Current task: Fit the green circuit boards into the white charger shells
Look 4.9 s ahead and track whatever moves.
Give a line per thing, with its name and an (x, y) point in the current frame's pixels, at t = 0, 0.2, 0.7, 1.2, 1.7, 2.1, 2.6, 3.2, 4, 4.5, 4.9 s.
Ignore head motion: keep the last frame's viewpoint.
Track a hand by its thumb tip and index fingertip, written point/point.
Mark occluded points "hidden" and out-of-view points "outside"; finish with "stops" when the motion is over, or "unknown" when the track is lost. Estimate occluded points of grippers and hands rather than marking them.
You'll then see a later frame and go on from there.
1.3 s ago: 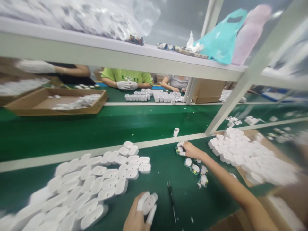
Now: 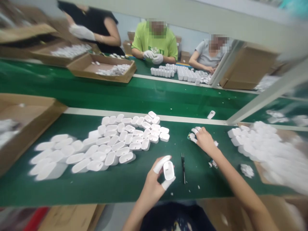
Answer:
white charger shell: (169, 171) (168, 175) (168, 211) (169, 228) outside (176, 228) outside (183, 227) (181, 229) outside outside
green circuit board: (192, 137) (191, 136) (192, 218) outside outside outside outside outside outside outside outside
left hand: (171, 173)/(172, 159) (173, 181)/(169, 161) (173, 226)/(170, 199) outside/(173, 218) outside/(176, 222) outside/(178, 220) outside/(179, 224) outside/(183, 222) outside/(182, 227) outside/(185, 227) outside/(186, 228)
right hand: (191, 138)/(190, 133) (187, 139)/(186, 136) (200, 229)/(192, 213) outside outside outside/(174, 213) outside/(172, 222) outside/(179, 230) outside outside outside

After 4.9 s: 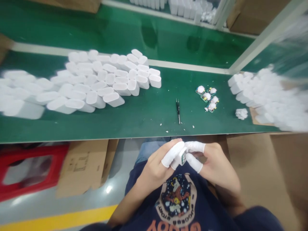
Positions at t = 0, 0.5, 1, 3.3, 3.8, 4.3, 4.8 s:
white charger shell: (181, 156) (179, 155) (176, 152) (250, 21) stops
green circuit board: (183, 157) (180, 156) (176, 152) (237, 35) (237, 35) hidden hidden
white charger shell: hidden hidden hidden hidden hidden (168, 107) (189, 106)
green circuit board: (200, 90) (200, 90) (200, 90) (190, 96) (191, 98) (211, 86) (231, 95)
left hand: (178, 155)/(183, 140) (176, 154)/(180, 141) (181, 154)/(173, 140) unknown
right hand: (186, 154)/(175, 154) (184, 152)/(175, 156) (180, 161)/(179, 146) (188, 105)/(187, 105) (189, 104)/(188, 105) (207, 90)/(201, 93) (243, 96)/(235, 93)

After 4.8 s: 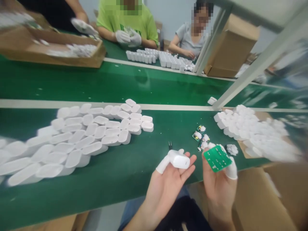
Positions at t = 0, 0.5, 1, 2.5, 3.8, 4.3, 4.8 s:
white charger shell: (180, 162) (186, 176) (174, 175) (174, 200) (174, 199) (173, 200) (177, 204)
green circuit board: (217, 158) (217, 179) (210, 172) (183, 229) (176, 205) (173, 207) (180, 211)
left hand: (174, 152)/(181, 152) (181, 182)/(177, 158) (176, 169)/(175, 159) (186, 207)/(182, 185) (178, 199)/(174, 183) (171, 193)/(172, 185) (172, 197)/(172, 189)
right hand: (227, 155)/(221, 148) (225, 175)/(210, 163) (214, 168)/(211, 159) (186, 224)/(192, 215) (182, 205)/(181, 184) (183, 196)/(178, 199) (186, 195)/(180, 199)

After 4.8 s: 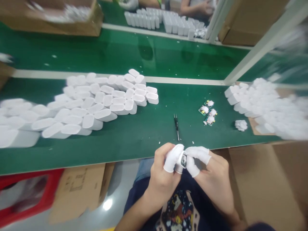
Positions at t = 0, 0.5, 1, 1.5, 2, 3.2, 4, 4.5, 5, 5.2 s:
white charger shell: (181, 160) (185, 163) (189, 166) (191, 171) (197, 168) (171, 157) (168, 145) (166, 138) (184, 66) (188, 53)
green circuit board: (184, 160) (188, 164) (191, 166) (192, 172) (198, 168) (171, 157) (168, 145) (166, 138) (184, 66) (188, 53)
white charger shell: (105, 116) (105, 116) (105, 116) (105, 116) (105, 116) (105, 116) (105, 116) (105, 116) (105, 116) (97, 121)
left hand: (178, 156)/(177, 147) (178, 158)/(181, 151) (180, 160)/(178, 149) (184, 163)/(181, 154) (180, 159)/(181, 148) (179, 151)/(175, 137) (177, 152)/(174, 135) (183, 152)/(170, 122) (113, 126)/(110, 118) (108, 127)/(104, 119)
right hand: (191, 154)/(184, 157) (191, 159)/(183, 158) (190, 161)/(183, 165) (190, 164)/(184, 169) (189, 158)/(185, 166) (178, 152)/(172, 150) (179, 147)/(170, 145) (174, 152)/(166, 131) unknown

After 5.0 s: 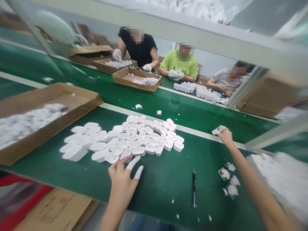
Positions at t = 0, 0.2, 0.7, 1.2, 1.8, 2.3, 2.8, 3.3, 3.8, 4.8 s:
white charger shell: (214, 142) (215, 129) (235, 138) stops
green circuit board: (214, 142) (215, 129) (235, 138) (235, 138) (235, 138) (235, 138) hidden hidden hidden hidden
white charger shell: (126, 154) (126, 155) (135, 160) (157, 186) (162, 192) (188, 223) (187, 230) outside outside (189, 225)
green circuit board: (224, 174) (224, 174) (224, 174) (215, 174) (219, 175) outside outside outside outside outside
left hand: (136, 164)/(137, 157) (129, 162)/(131, 155) (133, 163)/(134, 162) (159, 184)/(157, 172) (165, 193)/(166, 176) outside/(193, 202) outside/(193, 204) outside/(193, 208) outside/(195, 210) (185, 226)/(194, 205)

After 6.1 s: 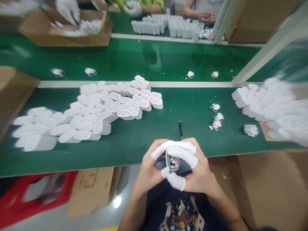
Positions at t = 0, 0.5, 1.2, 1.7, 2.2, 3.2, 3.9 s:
white charger shell: (173, 160) (175, 161) (178, 164) (177, 165) (179, 163) (181, 165) (182, 164)
green circuit board: (171, 161) (174, 161) (178, 164) (177, 165) (180, 164) (181, 165) (183, 164)
left hand: (180, 165)/(176, 146) (181, 164)/(179, 147) (179, 166)/(179, 151) (184, 172)/(181, 150) (185, 167)/(185, 149) (184, 168)/(186, 150) (186, 165)/(187, 150)
right hand: (164, 169)/(163, 150) (164, 179)/(164, 149) (171, 170)/(169, 145) (181, 167)/(178, 147) (177, 163)/(173, 149) (180, 170)/(173, 150) (179, 160)/(176, 150)

